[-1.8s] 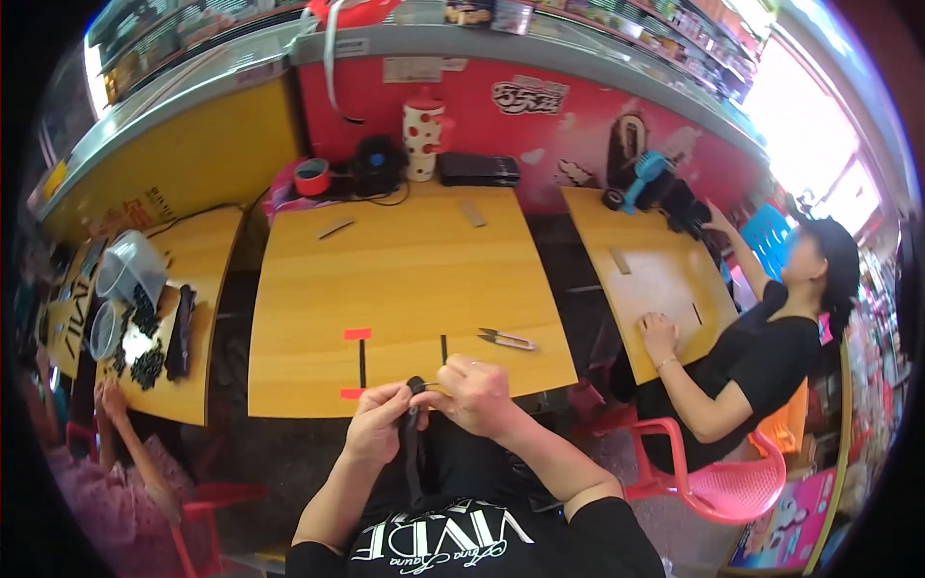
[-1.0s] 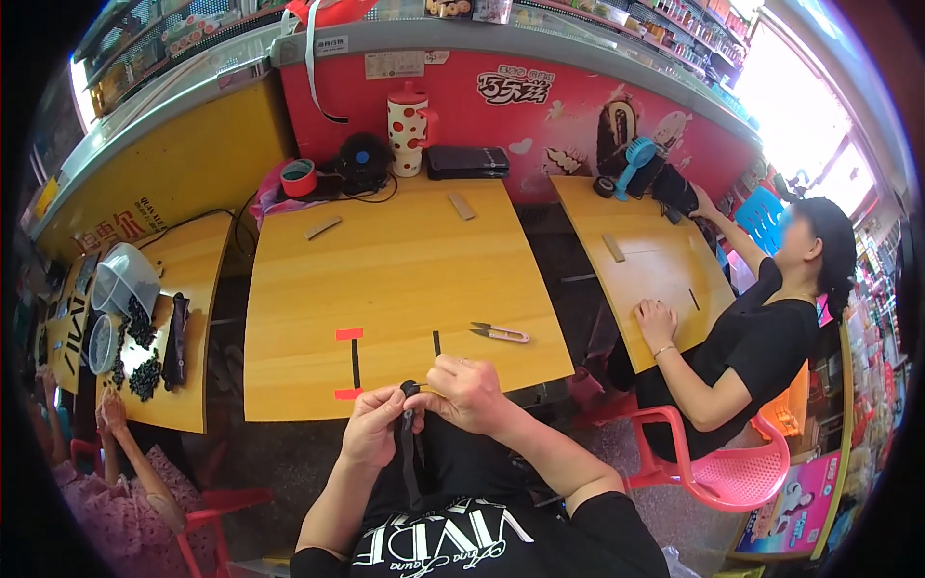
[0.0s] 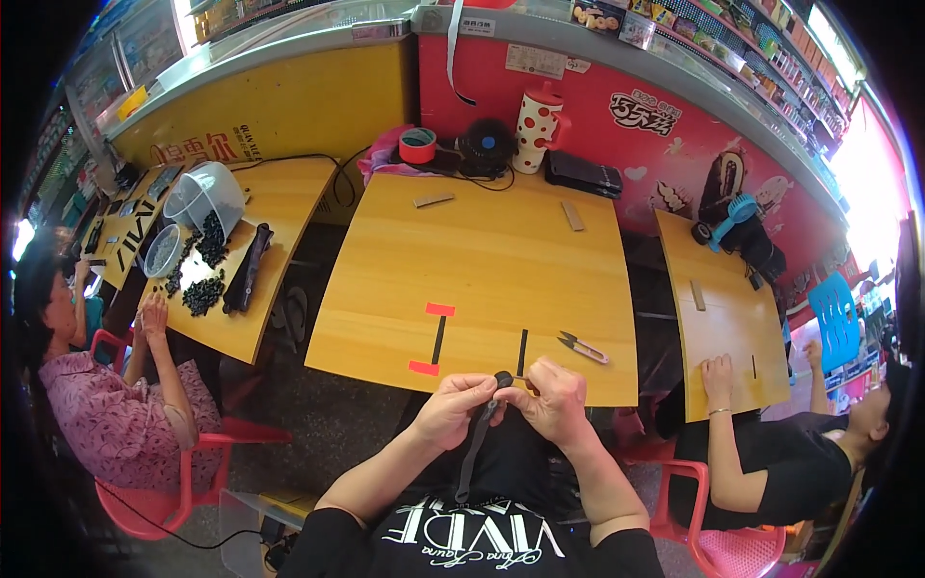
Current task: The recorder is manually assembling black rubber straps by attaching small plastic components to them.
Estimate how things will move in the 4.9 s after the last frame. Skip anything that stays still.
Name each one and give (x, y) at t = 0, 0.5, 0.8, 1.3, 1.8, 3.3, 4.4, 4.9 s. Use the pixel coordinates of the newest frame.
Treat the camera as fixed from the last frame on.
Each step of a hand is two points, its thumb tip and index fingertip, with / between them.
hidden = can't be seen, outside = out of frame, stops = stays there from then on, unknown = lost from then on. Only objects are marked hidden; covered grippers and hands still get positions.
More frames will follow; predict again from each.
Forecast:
bunch of black rubber straps: (476, 435) (471, 435) (473, 429) (482, 421) (460, 393) (483, 298) (479, 397) (481, 405)
black rubber strap: hidden hidden hidden hidden (472, 425) (515, 235) stops
thin metal pin tool: (520, 379) (514, 385) (513, 383) (511, 380) hidden hidden (528, 340) (528, 351)
left hand: (491, 381)/(493, 403) (487, 385)/(493, 406) (489, 386)/(498, 402) (489, 358)/(507, 368) (449, 314)/(471, 332) (500, 241)/(513, 256) (498, 328)/(523, 338) (499, 337)/(525, 346)
right hand: (496, 394)/(539, 391) (494, 397)/(533, 395) (490, 397)/(521, 400) (495, 383)/(524, 385) (469, 432)/(511, 436) (512, 207)/(534, 214) (538, 354)/(536, 346) (539, 367)/(537, 360)

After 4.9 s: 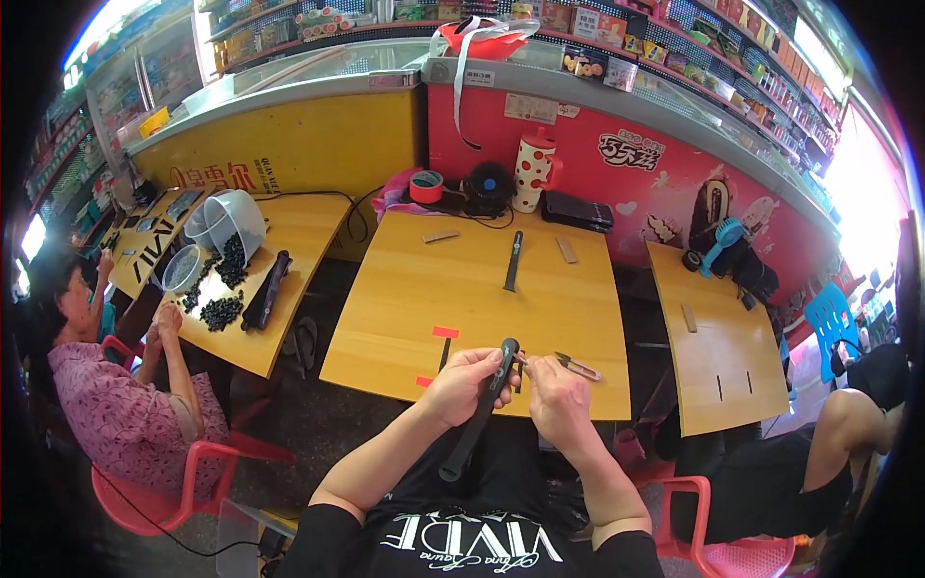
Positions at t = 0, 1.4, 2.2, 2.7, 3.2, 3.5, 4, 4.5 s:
bunch of black rubber straps: (481, 409) (485, 407) (472, 414) (472, 413) (478, 409) (474, 439) (461, 420) (464, 425)
thin metal pin tool: (523, 360) hidden (502, 378) (500, 379) hidden hidden hidden (501, 368)
left hand: (497, 348)/(520, 356) (496, 402)/(494, 413) (479, 392)/(493, 391) (480, 392)/(493, 390) (485, 397)/(496, 397) (480, 379)/(499, 392) (457, 348)/(479, 360) (463, 360)/(484, 368)
right hand: (534, 375)/(531, 367) (519, 393)/(527, 385) (493, 389)/(510, 387) (489, 388)/(509, 391) (489, 391)/(511, 397) (491, 388)/(516, 398) (472, 428)/(516, 419) (475, 397)/(514, 382)

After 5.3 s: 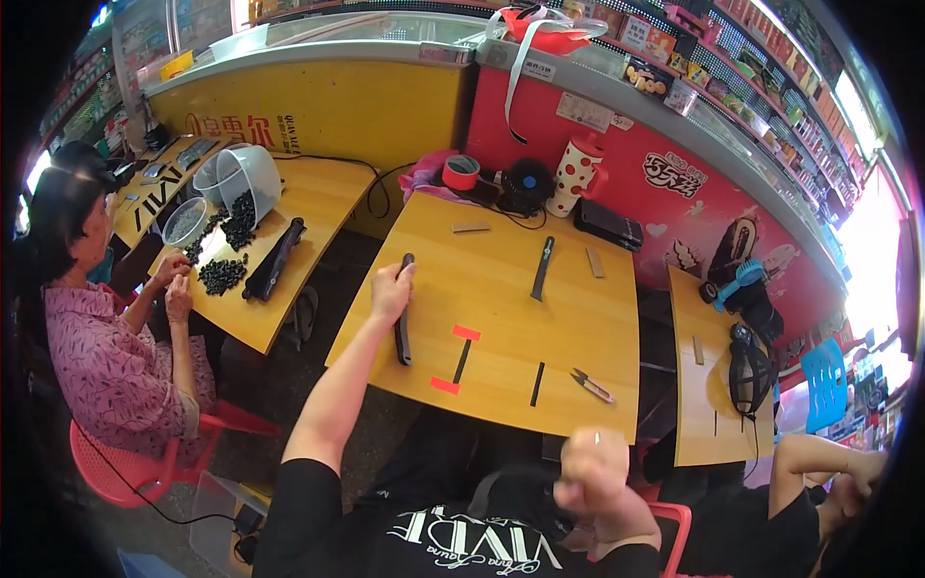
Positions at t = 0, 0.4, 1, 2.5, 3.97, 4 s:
bunch of black rubber straps: (402, 311) (411, 313) (411, 313) (411, 313) (418, 367) (420, 386)
black rubber strap: (513, 477) (537, 327) (528, 253) (526, 255) stops
thin metal pin tool: hidden hidden hidden (521, 230) (498, 355) (492, 357)
left hand: (412, 266)/(412, 280) (516, 320)/(528, 317) (520, 279)/(516, 260) (526, 286)/(516, 289) (439, 308)/(444, 313) (445, 319)/(454, 322)
right hand: (533, 486)/(567, 472) (571, 278)/(578, 292) (538, 219)/(550, 235) (531, 232)/(538, 238) (512, 352)/(504, 351) (503, 363)/(494, 361)

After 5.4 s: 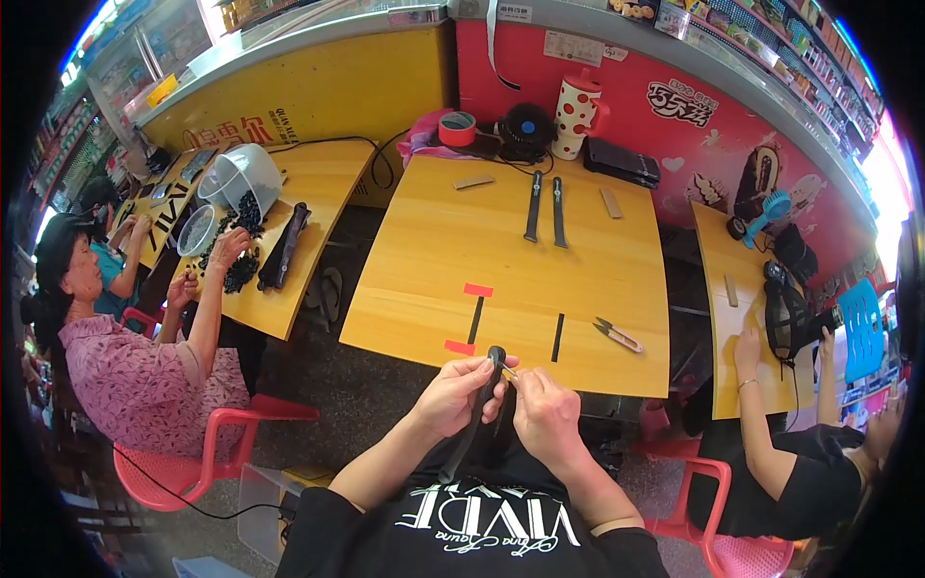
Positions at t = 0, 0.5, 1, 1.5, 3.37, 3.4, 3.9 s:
bunch of black rubber straps: (476, 412) (474, 412) (486, 386) (495, 388) (490, 417) stops
left hand: (487, 360)/(514, 363) (488, 360)/(514, 364) (494, 369)/(505, 380) (500, 374)/(503, 388) (499, 357)/(519, 366) (499, 358)/(518, 365) (503, 359)/(523, 373)
right hand: (519, 389)/(516, 379) (520, 389)/(519, 375) (522, 395)/(517, 382) (514, 377)/(515, 383) (510, 368)/(529, 374) (511, 369)/(531, 375) (514, 374)/(542, 379)

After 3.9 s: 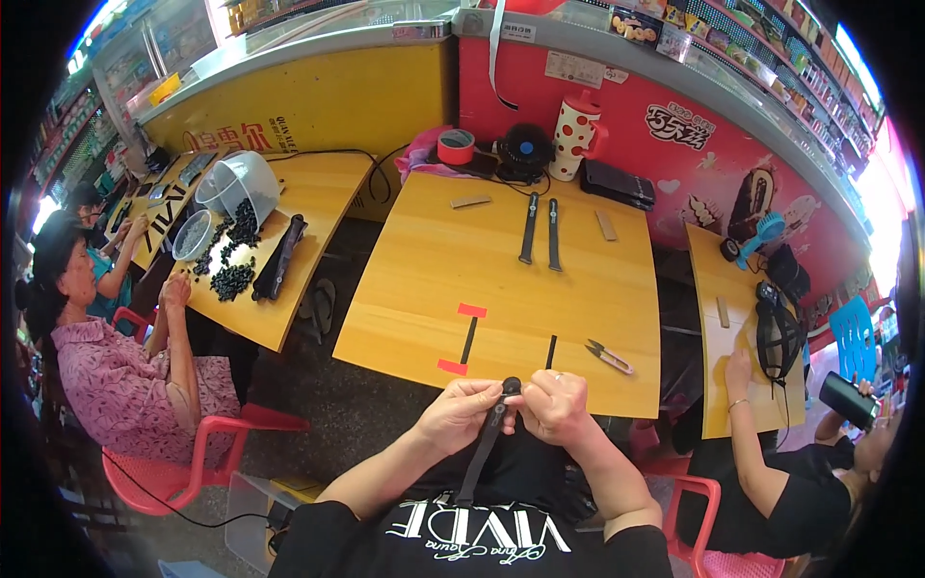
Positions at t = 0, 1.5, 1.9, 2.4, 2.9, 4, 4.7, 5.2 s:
bunch of black rubber straps: (484, 441) (407, 323) (408, 299) (412, 288) stops
black rubber strap: hidden (447, 431) (529, 467) (526, 433) (538, 380) (494, 217) stops
small brown cardboard strip: (470, 201) (470, 201) (470, 201) (470, 200) (441, 186) (429, 190) stops
left hand: (497, 384)/(516, 397) (391, 258)/(405, 265) (403, 246)/(406, 256) (453, 216)/(448, 207) (438, 205)/(431, 202) (486, 246)/(483, 239) (496, 257)/(483, 249) (494, 256)/(492, 247)
right hand: (507, 398)/(535, 403) (473, 487)/(509, 476) (577, 480)/(587, 462) (582, 418)/(581, 421) (589, 360)/(590, 376) (509, 176)/(524, 190) (499, 193)/(513, 195) (502, 187)/(517, 190)

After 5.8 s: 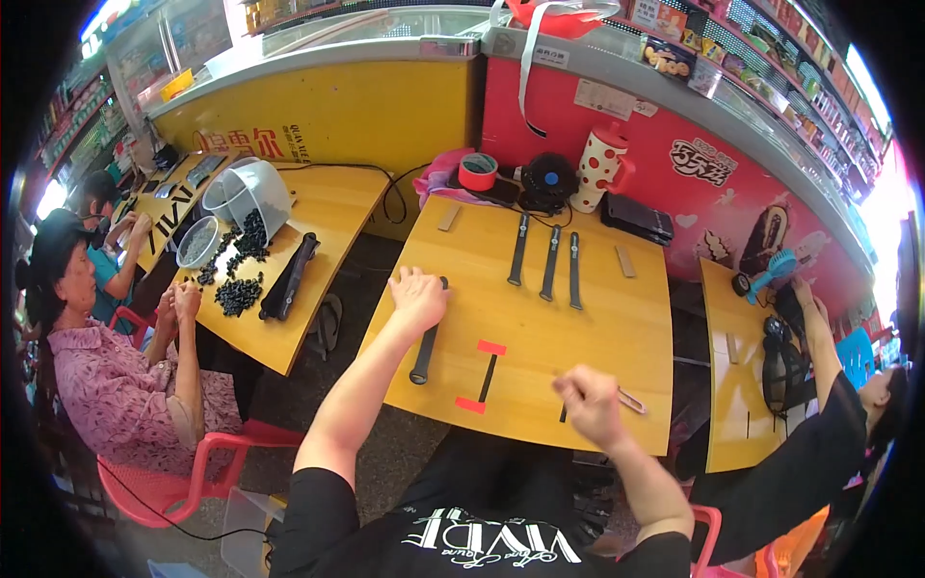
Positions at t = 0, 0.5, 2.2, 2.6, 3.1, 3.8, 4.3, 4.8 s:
bunch of black rubber straps: (429, 332) (478, 445) (501, 480) (500, 479) (513, 446) (494, 459) (514, 456) (515, 455)
thin metal pin tool: (556, 377) (554, 424) (537, 426) (534, 426) (533, 425) (534, 431) stops
left hand: (444, 293)/(428, 287) (493, 372)/(509, 372) (513, 417)/(530, 421) (511, 418)/(526, 423) (516, 425)/(523, 431) (495, 448)/(500, 454) (511, 443)/(521, 442) (513, 442)/(520, 442)
right hand: (557, 382)/(567, 389) (555, 435)/(555, 436) (540, 433)/(546, 439) (539, 434)/(546, 440) (540, 436)/(544, 438) (667, 450)/(660, 463) (541, 444)/(546, 448) (542, 447)/(549, 450)

